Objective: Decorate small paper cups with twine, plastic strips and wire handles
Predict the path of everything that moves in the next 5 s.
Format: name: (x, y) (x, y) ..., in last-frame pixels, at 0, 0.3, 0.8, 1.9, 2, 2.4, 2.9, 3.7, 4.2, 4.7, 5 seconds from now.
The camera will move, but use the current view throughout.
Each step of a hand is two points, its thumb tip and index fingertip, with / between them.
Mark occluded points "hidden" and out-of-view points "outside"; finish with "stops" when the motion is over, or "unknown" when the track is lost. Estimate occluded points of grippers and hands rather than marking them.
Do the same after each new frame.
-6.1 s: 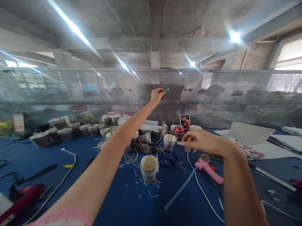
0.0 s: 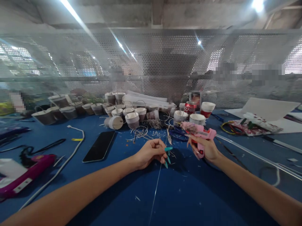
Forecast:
pink hot glue gun: (200, 136) (200, 134) (200, 134) (186, 132) stops
thin clear plastic strip: (158, 177) (159, 174) (159, 174) (152, 173) stops
left hand: (168, 149)/(164, 149) (169, 149)/(165, 150) (168, 148)/(164, 149) (161, 145)/(157, 146) stops
right hand: (191, 135)/(191, 144) (192, 135)/(191, 144) (192, 136)/(190, 144) (180, 133)/(176, 138) (179, 134)/(175, 140) (181, 134)/(177, 139) (181, 135)/(176, 136) (178, 132)/(180, 141) (175, 133)/(178, 141) stops

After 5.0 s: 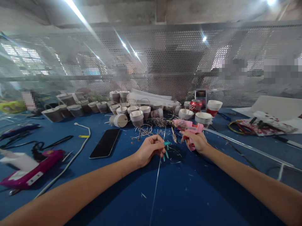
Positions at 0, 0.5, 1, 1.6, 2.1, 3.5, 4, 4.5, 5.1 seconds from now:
pink hot glue gun: (191, 129) (190, 129) (190, 128) (189, 130) (189, 129) hidden (218, 135) (232, 139) (232, 139)
thin clear plastic strip: (158, 172) (158, 172) (158, 171) (158, 171) (158, 171) (157, 169) (158, 169) (160, 168) (168, 168)
left hand: (167, 143)/(163, 144) (167, 143)/(163, 144) (166, 142)/(162, 144) (166, 142)/(162, 144) (166, 141)/(161, 143) (166, 141)/(162, 143) (166, 143)/(163, 144) (169, 146)/(165, 146) (171, 148)/(171, 145)

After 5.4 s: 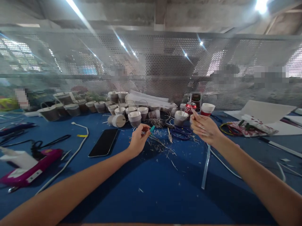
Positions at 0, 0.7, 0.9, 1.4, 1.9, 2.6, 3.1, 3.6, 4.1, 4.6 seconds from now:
left hand: (152, 131)/(151, 130) (156, 139)/(161, 132) (154, 139)/(160, 127) (154, 139)/(159, 133) (153, 136)/(158, 135) (154, 133)/(155, 135) (162, 136)/(162, 133) (169, 133)/(168, 132) (164, 131)/(161, 129) (167, 134)/(161, 129)
right hand: (193, 114)/(192, 120) (183, 127)/(181, 131) (181, 131)/(179, 135) (181, 132)/(180, 136) (182, 131)/(180, 136) (182, 132)/(181, 136) (185, 128)/(183, 135) (176, 133)/(179, 136) (178, 132)/(179, 135) (178, 133)/(181, 136)

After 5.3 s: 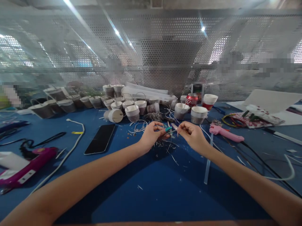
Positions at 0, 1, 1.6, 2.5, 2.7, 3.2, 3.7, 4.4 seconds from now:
left hand: (167, 131)/(162, 126) (173, 135)/(171, 136) (165, 129)/(164, 127) (166, 130)/(166, 122) stops
right hand: (176, 128)/(179, 133) (184, 121)/(182, 129) (183, 126)/(180, 131) stops

